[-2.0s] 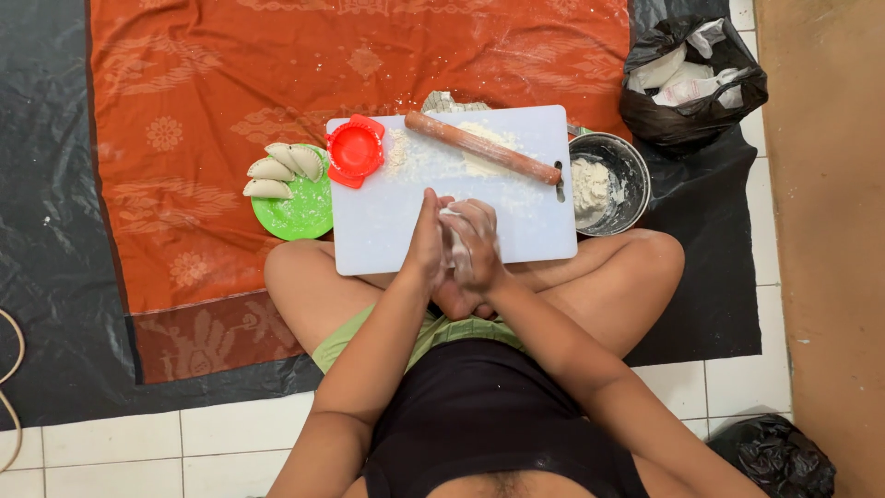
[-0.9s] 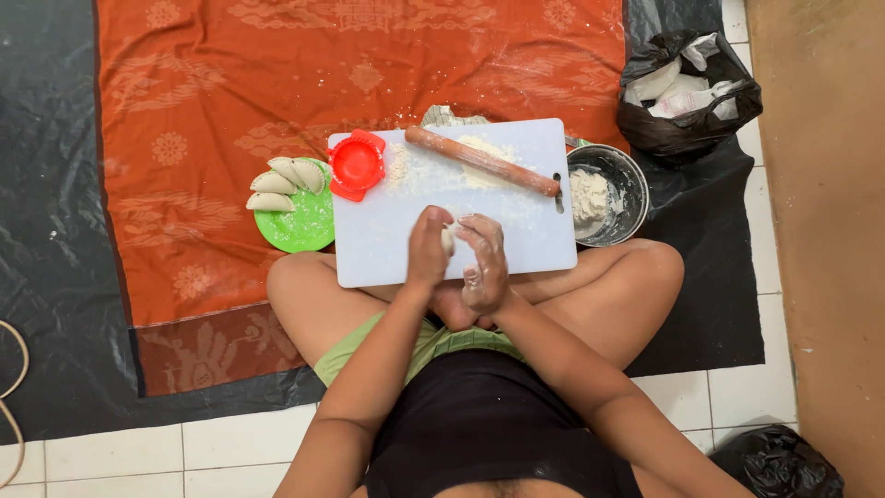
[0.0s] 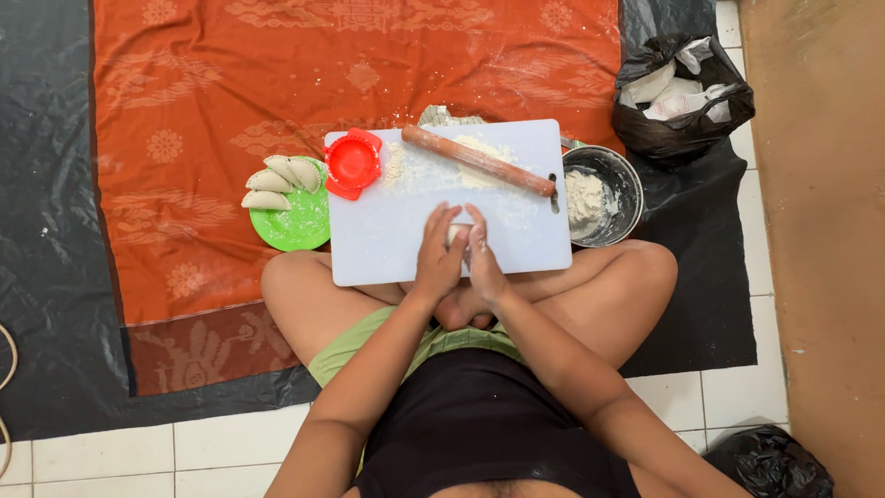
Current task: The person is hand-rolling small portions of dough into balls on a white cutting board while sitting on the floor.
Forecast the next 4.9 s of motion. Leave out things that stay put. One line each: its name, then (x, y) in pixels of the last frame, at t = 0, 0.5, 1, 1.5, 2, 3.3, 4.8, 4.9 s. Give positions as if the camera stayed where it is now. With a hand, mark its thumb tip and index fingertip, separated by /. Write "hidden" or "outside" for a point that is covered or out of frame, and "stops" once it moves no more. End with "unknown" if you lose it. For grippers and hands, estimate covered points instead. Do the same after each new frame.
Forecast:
small white dough ball: (458, 234) (433, 247) (488, 239) (436, 220) (430, 234) (448, 232) (486, 232) (503, 227)
left hand: (465, 229)/(459, 208) (426, 213)/(441, 238) (448, 217)/(464, 219) (453, 214)/(433, 192) (419, 197)/(436, 234) (447, 206)/(456, 243) (453, 204)/(465, 200) (461, 217)/(469, 214)
right hand: (483, 225)/(469, 204) (455, 270)/(456, 225) (467, 231)/(476, 228) (477, 229)/(461, 197) (463, 268)/(441, 233) (477, 246)/(454, 216) (481, 216)/(474, 223) (480, 209)/(491, 229)

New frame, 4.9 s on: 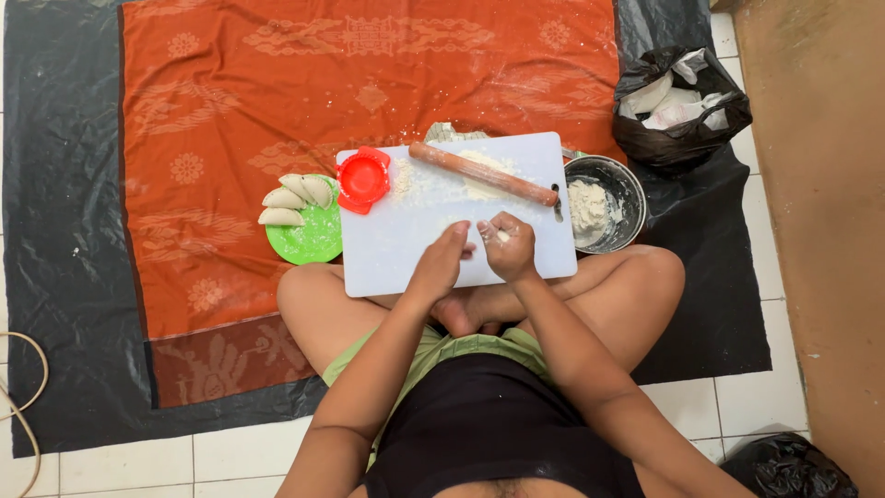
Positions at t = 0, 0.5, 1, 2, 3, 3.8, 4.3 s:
small white dough ball: (502, 237) (428, 228) (453, 231) (421, 237) (420, 236) (503, 241) (404, 236)
left hand: (461, 228)/(469, 225) (442, 212)/(441, 216) (432, 203)/(449, 204) (434, 213)/(438, 240) (442, 218)/(444, 236) (465, 234)/(473, 224) (423, 216)/(424, 236)
right hand: (479, 219)/(490, 240) (488, 230)/(462, 209) (451, 237)/(446, 212) (475, 242)/(457, 227) (501, 232)/(458, 224) (488, 234)/(487, 247) (482, 261)/(452, 243)

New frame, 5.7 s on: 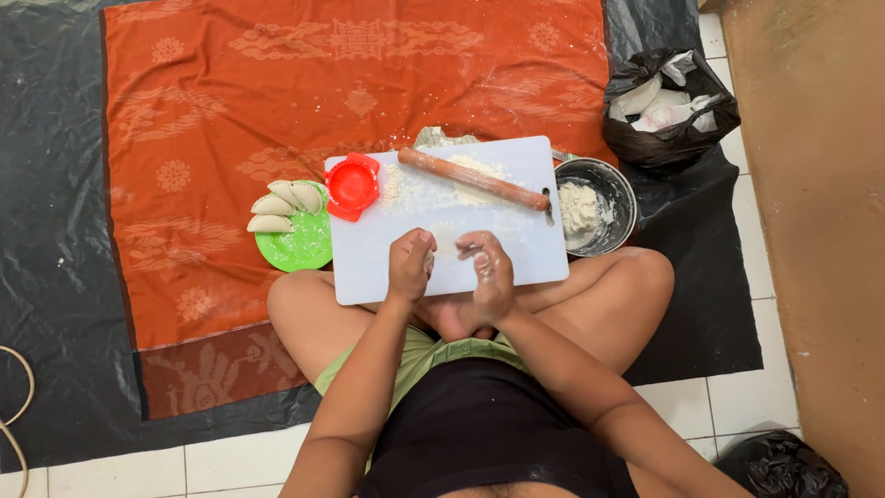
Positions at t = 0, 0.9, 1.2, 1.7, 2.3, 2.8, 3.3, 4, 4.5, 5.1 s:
small white dough ball: (426, 257) (434, 237) (432, 248) (469, 242) (431, 235) (463, 249) (497, 249) (413, 244) (495, 239) (415, 240)
left hand: (425, 235)/(433, 254) (446, 226)/(443, 227) (432, 222)/(437, 239) (421, 213)/(439, 211) (424, 210)/(437, 218) (450, 220)/(445, 210) (458, 242)/(426, 212) (433, 223)/(433, 249) (448, 235)/(460, 234) (430, 217)/(434, 229)
right hand: (482, 253)/(459, 242) (472, 233)/(455, 210) (490, 242)/(465, 231) (460, 231)/(455, 237) (495, 239)/(476, 214) (461, 245)/(449, 243) (468, 239)/(487, 255) (469, 270)/(448, 247) (482, 226)/(488, 242) (486, 236)/(462, 227)

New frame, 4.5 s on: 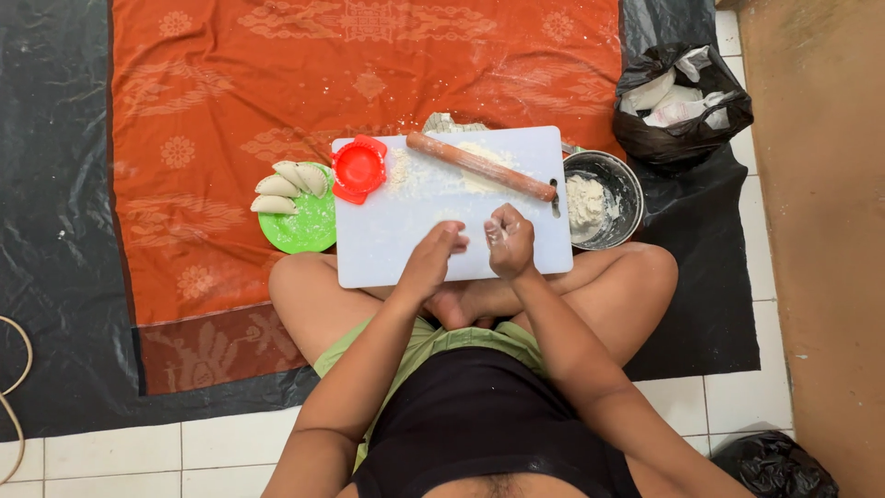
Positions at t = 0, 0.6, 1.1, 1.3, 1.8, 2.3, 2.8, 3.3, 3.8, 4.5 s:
small white dough ball: (499, 231) (418, 229) (495, 232) (497, 240) (416, 241) (482, 249) (492, 247) (443, 233) (456, 244) (478, 236)
left hand: (452, 226)/(463, 225) (434, 207)/(437, 219) (450, 210)/(461, 206) (463, 229)/(465, 216) (428, 223)/(434, 224) (431, 210)/(438, 207) (467, 228)/(478, 222) (453, 223)/(448, 210) (437, 209)/(459, 220) (471, 231)/(470, 217)
right hand: (486, 217)/(491, 234) (492, 227)/(467, 218) (491, 212)/(483, 223) (518, 200)/(494, 215) (489, 232)/(462, 230) (497, 232)/(471, 236) (496, 220)/(488, 218) (506, 220)/(468, 215) (478, 271)/(457, 228) (497, 212)/(486, 216)

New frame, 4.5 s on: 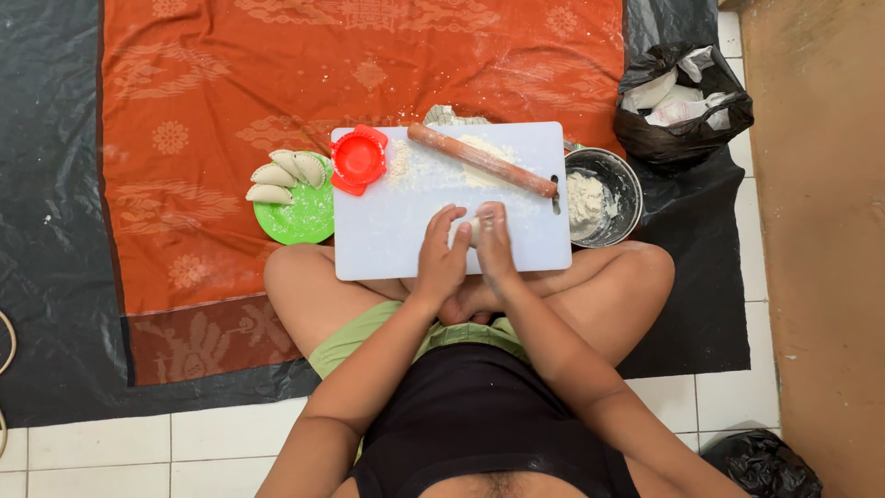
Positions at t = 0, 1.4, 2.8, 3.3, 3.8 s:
small white dough ball: (474, 231) (469, 232) (450, 221) (446, 239) (495, 238)
left hand: (467, 226)/(466, 211) (471, 238)/(467, 220) (455, 223)/(448, 209) (440, 205)/(447, 227) (458, 213)/(467, 211)
right hand: (493, 207)/(482, 211) (492, 215)/(473, 213) (500, 214)/(474, 207) (470, 270)/(451, 233) (470, 227)/(494, 229)

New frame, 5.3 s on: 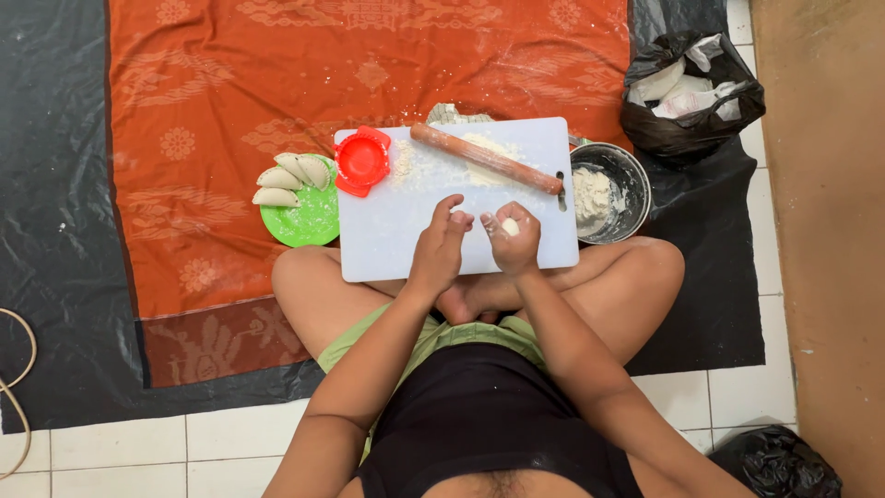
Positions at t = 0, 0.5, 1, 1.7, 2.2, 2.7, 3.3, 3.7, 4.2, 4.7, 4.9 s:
small white dough ball: (509, 227) (430, 210) (477, 227) (422, 212) (459, 242) (479, 226) (422, 232) (476, 233) (430, 215) (460, 239) (474, 245)
left hand: (459, 214)/(462, 197) (447, 184)/(442, 203) (454, 186)/(455, 191) (439, 193)/(438, 206) (434, 200)/(443, 200) (466, 220)/(456, 201) (400, 195)/(426, 210) (469, 215)/(462, 204) (445, 202)/(437, 195) (445, 201)/(455, 213) (472, 206)/(457, 197)
right hand: (480, 215)/(499, 228) (507, 240)/(469, 200) (493, 214)/(461, 215) (490, 239)/(457, 198) (475, 223)/(447, 215) (495, 199)/(479, 218) (457, 275)/(438, 227) (465, 216)/(465, 225) (493, 232)/(468, 191) (489, 242)/(459, 209) (465, 230)/(463, 228)

